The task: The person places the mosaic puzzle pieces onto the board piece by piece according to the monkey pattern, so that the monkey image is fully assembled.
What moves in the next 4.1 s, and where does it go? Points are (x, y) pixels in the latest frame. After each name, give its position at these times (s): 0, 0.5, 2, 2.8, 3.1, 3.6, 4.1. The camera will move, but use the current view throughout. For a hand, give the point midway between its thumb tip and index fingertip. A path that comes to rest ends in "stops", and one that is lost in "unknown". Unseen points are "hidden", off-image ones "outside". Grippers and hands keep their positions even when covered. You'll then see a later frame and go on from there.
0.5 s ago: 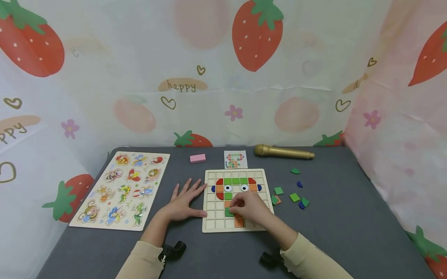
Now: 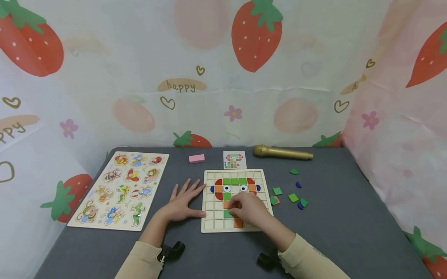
green square tile: (277, 191) hidden (279, 191) (261, 196) (249, 203) (235, 217) (229, 223)
right hand: (226, 206) (246, 193) (272, 188) (255, 193) (245, 200) (232, 210) (226, 215)

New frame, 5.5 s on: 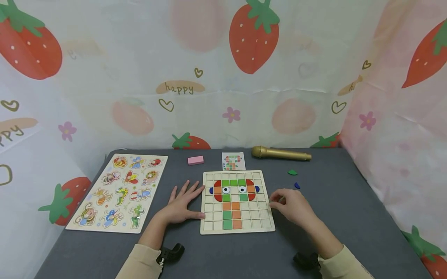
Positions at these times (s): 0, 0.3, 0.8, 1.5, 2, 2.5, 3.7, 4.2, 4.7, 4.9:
green quarter-circle tile: (302, 203) (302, 203) (302, 203) (303, 203) (293, 197) (268, 203) (245, 215) stops
right hand: (264, 199) (278, 195) (292, 195) (293, 199) (285, 195) (264, 198) (241, 208) (246, 208) (259, 200) (267, 197)

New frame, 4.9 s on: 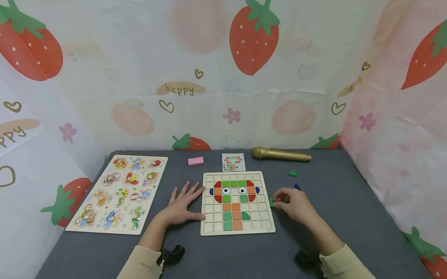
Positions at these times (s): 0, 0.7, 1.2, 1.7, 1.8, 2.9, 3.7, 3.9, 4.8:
light green square tile: (293, 199) (293, 199) (287, 196) (268, 194) (265, 195) (220, 213) (218, 217) stops
right hand: (267, 197) (283, 195) (278, 194) (262, 194) (257, 194) (219, 206) (231, 197) (241, 190) (282, 170)

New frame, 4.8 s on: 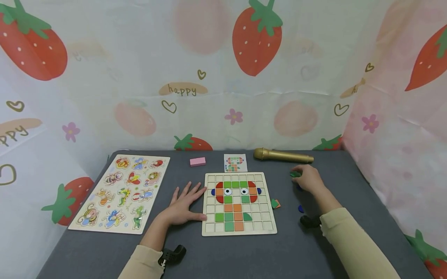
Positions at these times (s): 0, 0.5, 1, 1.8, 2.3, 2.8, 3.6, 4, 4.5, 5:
green quarter-circle tile: (295, 174) (294, 176) (287, 176) (268, 183) (256, 189) (242, 196) (222, 205) (220, 208) stops
right hand: (283, 172) (284, 172) (279, 172) (263, 178) (251, 186) (239, 191) (220, 199) (217, 201) (217, 203) (231, 201)

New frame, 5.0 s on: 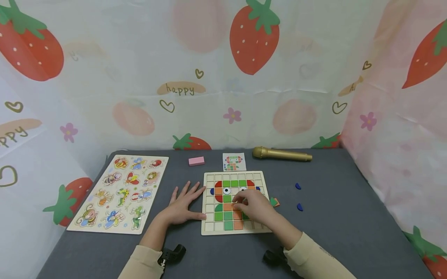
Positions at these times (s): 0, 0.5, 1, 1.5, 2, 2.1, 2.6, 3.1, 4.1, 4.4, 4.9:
orange square tile: (277, 203) (277, 202) (278, 202) (285, 193) (269, 191) (265, 193) (244, 204) (227, 214) (219, 226) stops
right hand: (230, 200) (261, 196) (270, 199) (277, 189) (262, 187) (258, 188) (240, 199) (224, 208) (215, 218) (220, 213) (243, 203)

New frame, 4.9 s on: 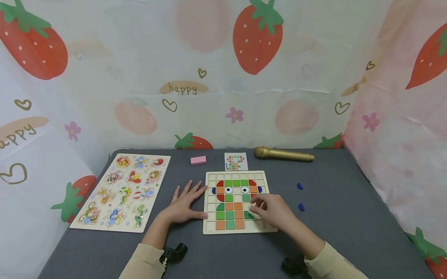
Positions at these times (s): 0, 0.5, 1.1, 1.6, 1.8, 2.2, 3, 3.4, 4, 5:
green quarter-circle tile: hidden hidden (280, 205) (279, 203) (274, 202) (266, 201) (247, 199) (235, 204) (218, 213) (212, 225)
right hand: (245, 202) (267, 191) (274, 199) (273, 202) (271, 197) (264, 194) (243, 196) (232, 200) (216, 210) (216, 212)

